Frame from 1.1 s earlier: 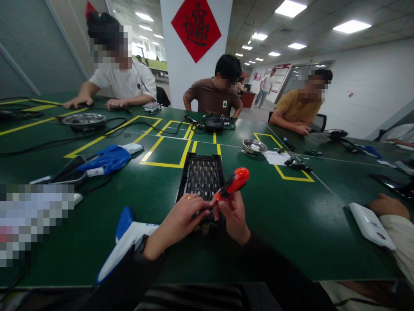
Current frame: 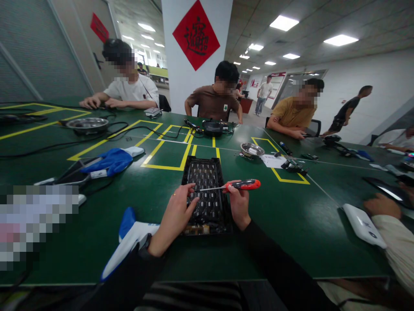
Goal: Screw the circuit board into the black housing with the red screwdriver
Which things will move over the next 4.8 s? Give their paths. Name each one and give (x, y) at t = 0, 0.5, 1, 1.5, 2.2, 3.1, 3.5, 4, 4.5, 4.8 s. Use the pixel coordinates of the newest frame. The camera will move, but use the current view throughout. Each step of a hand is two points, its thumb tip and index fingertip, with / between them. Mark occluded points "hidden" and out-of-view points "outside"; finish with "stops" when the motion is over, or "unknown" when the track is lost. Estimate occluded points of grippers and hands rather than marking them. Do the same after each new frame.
red and black screwdriver: (230, 187) (242, 186) (231, 196) (225, 188) stops
left hand: (197, 197)/(197, 185) (200, 200)/(203, 198) (202, 204)/(202, 201) (203, 208)/(204, 207) (202, 204)/(205, 203) (199, 200)/(203, 198) (199, 200)/(203, 199) (203, 205)/(206, 202) (200, 200)/(202, 200) (192, 196)/(198, 198)
right hand: (231, 186)/(230, 185) (236, 184)/(235, 179) (228, 195)/(221, 189) (211, 210)/(206, 206) (217, 204)/(212, 203) (217, 203)/(218, 205) (216, 203)/(215, 204) (207, 202)/(206, 202) (209, 218)/(209, 217) (208, 223)/(210, 213)

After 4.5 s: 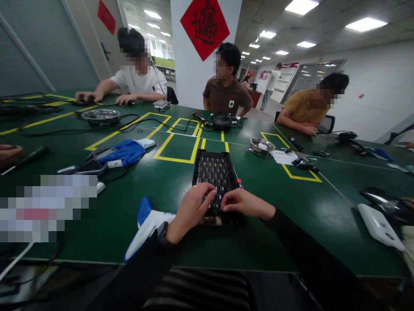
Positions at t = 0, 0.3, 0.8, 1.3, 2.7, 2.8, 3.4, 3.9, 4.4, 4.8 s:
red and black screwdriver: (239, 182) (239, 182) (239, 182) (239, 182) (272, 193) (276, 186) (251, 179) (240, 183) (237, 190) (239, 189)
left hand: (215, 192)/(217, 192) (208, 189)/(213, 190) (201, 187)/(209, 191) (203, 188)/(209, 191) (202, 149)/(208, 154) (196, 159)/(202, 164) (179, 146)/(192, 154) (203, 135)/(214, 149) (230, 198)/(226, 198) (232, 217)/(227, 211)
right hand: (224, 210)/(223, 210) (222, 215)/(223, 206) (220, 216)/(223, 206) (220, 217)/(223, 206) (267, 189)/(266, 179) (270, 186)/(269, 176) (259, 171)/(248, 169) (243, 176)/(235, 171) (240, 184)/(230, 177) (236, 187)/(232, 180)

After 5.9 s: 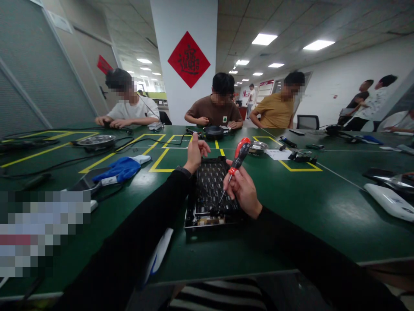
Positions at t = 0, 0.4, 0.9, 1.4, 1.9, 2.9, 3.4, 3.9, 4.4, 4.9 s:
red and black screwdriver: (234, 169) (232, 171) (233, 170) (235, 169) (226, 163) (227, 162) (228, 165) (231, 163) (232, 165) (229, 167)
left hand: (192, 134)/(208, 152) (172, 158)/(188, 171) (192, 132)/(209, 150) (232, 162)/(234, 169) (220, 162)/(218, 181) (206, 151)/(209, 169) (223, 186)/(219, 186) (222, 186)/(220, 186) (221, 188)/(219, 189) (221, 191)/(221, 192)
right hand: (237, 171)/(228, 161) (237, 172)/(229, 162) (237, 171)/(229, 162) (236, 172)/(230, 166) (229, 165)/(224, 159) (227, 164)/(225, 155) (227, 168)/(223, 165) (233, 166)/(224, 161) (234, 166)/(224, 162) (229, 170)/(225, 167)

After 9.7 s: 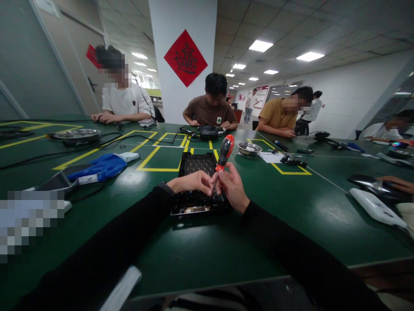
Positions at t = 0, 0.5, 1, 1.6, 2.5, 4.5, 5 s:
red and black screwdriver: (220, 167) (221, 166) (222, 165) (221, 167) (234, 165) (164, 184) (167, 171)
black housing with circuit board: (199, 185) (199, 185) (199, 185) (199, 185) (199, 185) (200, 182) (227, 199)
left hand: (211, 197)/(210, 194) (212, 194)/(215, 194) (213, 193)/(215, 191) (212, 195)/(213, 194) (173, 167)/(164, 161) (170, 165)/(162, 166) (173, 169)/(168, 164)
right hand: (221, 171)/(221, 168) (224, 169)/(216, 164) (223, 169)/(218, 164) (224, 169)/(220, 164) (234, 166)/(234, 171) (223, 179)/(223, 178) (253, 195)/(247, 189)

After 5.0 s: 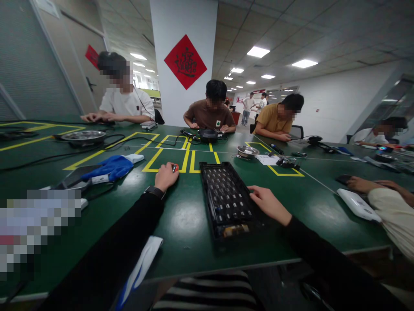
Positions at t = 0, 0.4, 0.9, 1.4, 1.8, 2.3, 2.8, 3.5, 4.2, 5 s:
red and black screwdriver: (172, 172) (180, 180) stops
black housing with circuit board: (228, 198) (272, 198) (291, 189) stops
left hand: (178, 170)/(173, 166) (184, 171)/(178, 172) stops
right hand: (252, 194)/(246, 189) (295, 197)/(287, 191) (311, 191)/(305, 186) (302, 207)/(300, 206) (303, 209)/(300, 209) (305, 209)/(302, 209) (298, 186)/(299, 182) unknown

